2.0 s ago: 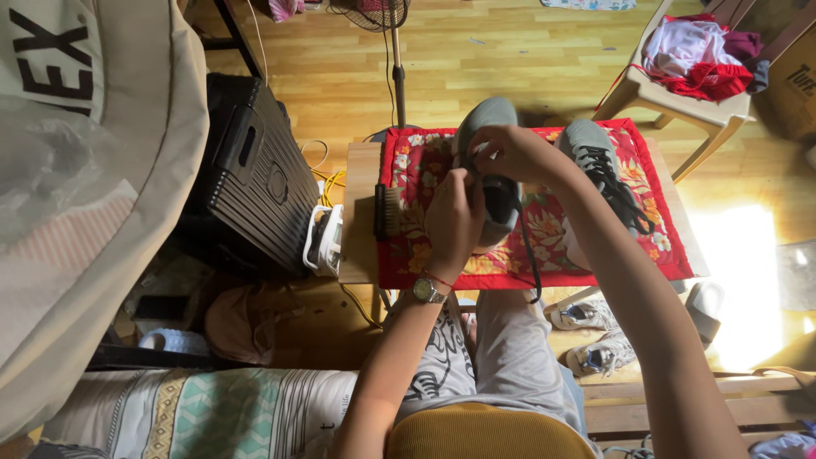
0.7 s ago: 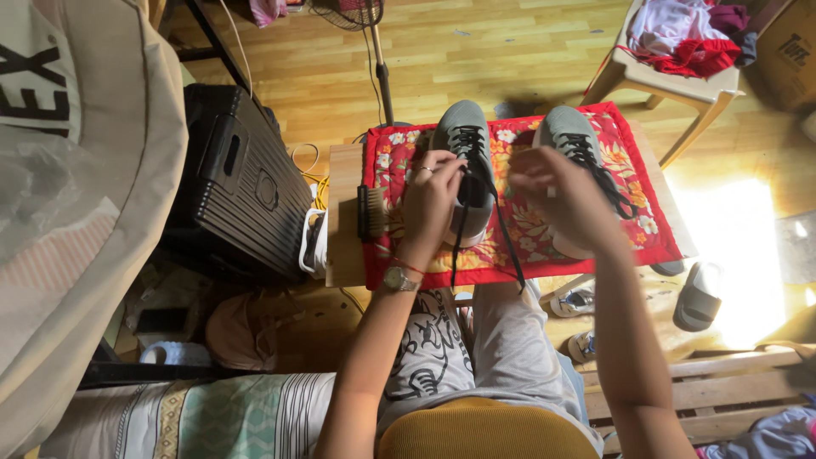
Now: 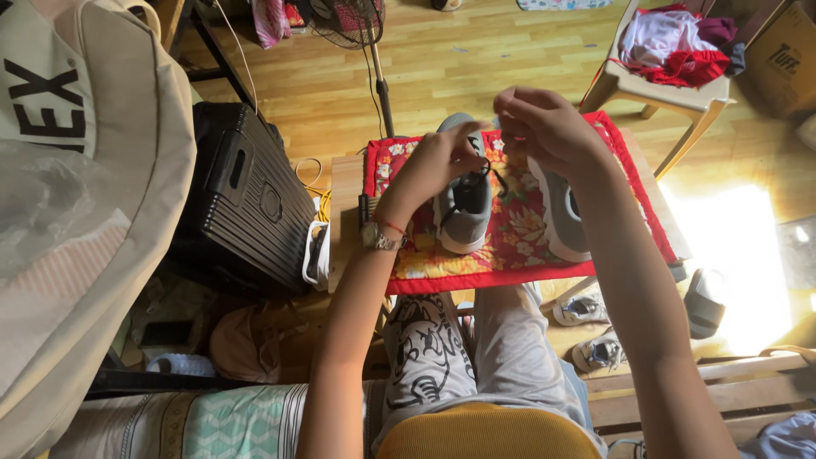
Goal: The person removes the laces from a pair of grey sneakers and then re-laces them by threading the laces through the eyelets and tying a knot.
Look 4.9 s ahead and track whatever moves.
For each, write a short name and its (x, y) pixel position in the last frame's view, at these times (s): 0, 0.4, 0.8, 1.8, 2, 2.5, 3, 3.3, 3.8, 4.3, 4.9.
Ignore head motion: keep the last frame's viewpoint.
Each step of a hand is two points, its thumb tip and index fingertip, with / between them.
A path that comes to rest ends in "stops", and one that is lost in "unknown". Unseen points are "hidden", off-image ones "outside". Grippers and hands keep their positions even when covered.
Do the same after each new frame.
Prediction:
grey sneaker: (463, 186) (463, 186) (463, 186) (462, 206) (462, 204) (456, 192) stops
black shoelace: (482, 158) (470, 166) (465, 153) (458, 164) (458, 168) (463, 158) (458, 152) (461, 153) (458, 150) (454, 165) (457, 161)
left hand: (479, 163)/(485, 132) (473, 156)/(471, 140) (465, 123)/(471, 125) (449, 133)/(452, 132) (453, 134)/(454, 133) (472, 134)/(464, 136) (456, 138)/(452, 137) (451, 137)/(448, 137) (400, 130)/(414, 138) (399, 176)/(396, 153) (444, 172)/(445, 161)
right hand: (508, 106)/(507, 120) (486, 181)/(496, 169) (486, 152)/(483, 126) (466, 195)/(464, 181) (464, 202)/(464, 187) (479, 157)/(484, 153) (477, 154)/(471, 152) (481, 156)/(485, 140) (529, 115)/(530, 115) (501, 171)/(502, 151) (492, 164)/(490, 164)

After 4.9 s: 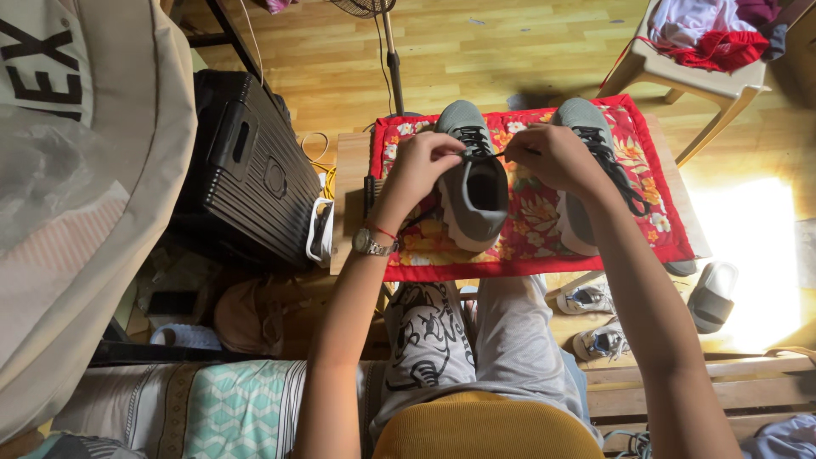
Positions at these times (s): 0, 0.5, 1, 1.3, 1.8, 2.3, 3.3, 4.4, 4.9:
grey sneaker: (471, 176) (471, 176) (471, 176) (471, 176) (471, 176) (471, 176) (471, 176) (453, 170) (460, 172)
grey sneaker: (590, 166) (590, 166) (590, 166) (590, 166) (590, 166) (590, 166) (590, 166) (573, 169) (519, 174)
left hand: (459, 158)/(461, 147) (487, 138)/(494, 145) (481, 132)/(459, 130) (471, 141)/(460, 138) (476, 141)/(461, 132) (472, 150)/(453, 143) (446, 139)/(430, 138) (447, 189)/(433, 158) (452, 194)/(449, 157)
right hand: (510, 152)/(508, 152) (507, 128)/(519, 147) (485, 142)/(484, 146) (492, 160)/(501, 153) (490, 128)/(496, 129) (517, 118)/(511, 126) (503, 128)/(499, 141) (605, 190)/(609, 152) (545, 188)/(543, 151)

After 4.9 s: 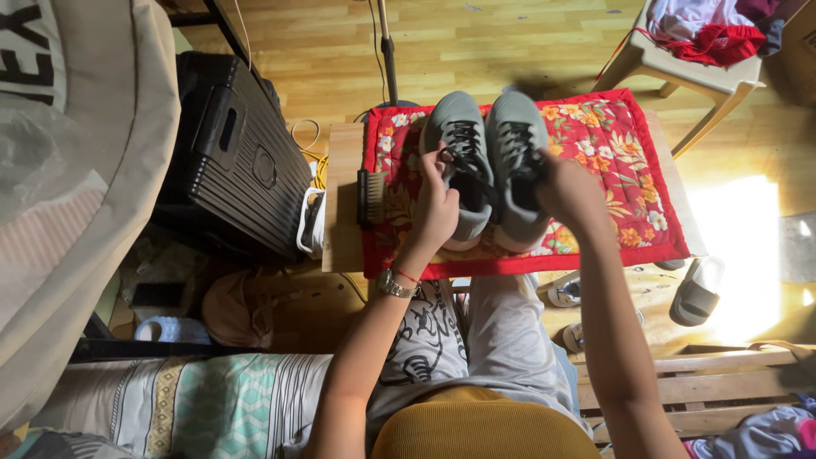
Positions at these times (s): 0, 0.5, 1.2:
left hand: (448, 188)/(446, 149) (348, 160)/(387, 113) (361, 167)/(413, 123)
right hand: (543, 183)/(543, 145) (693, 150)/(644, 105) (661, 164)/(604, 116)

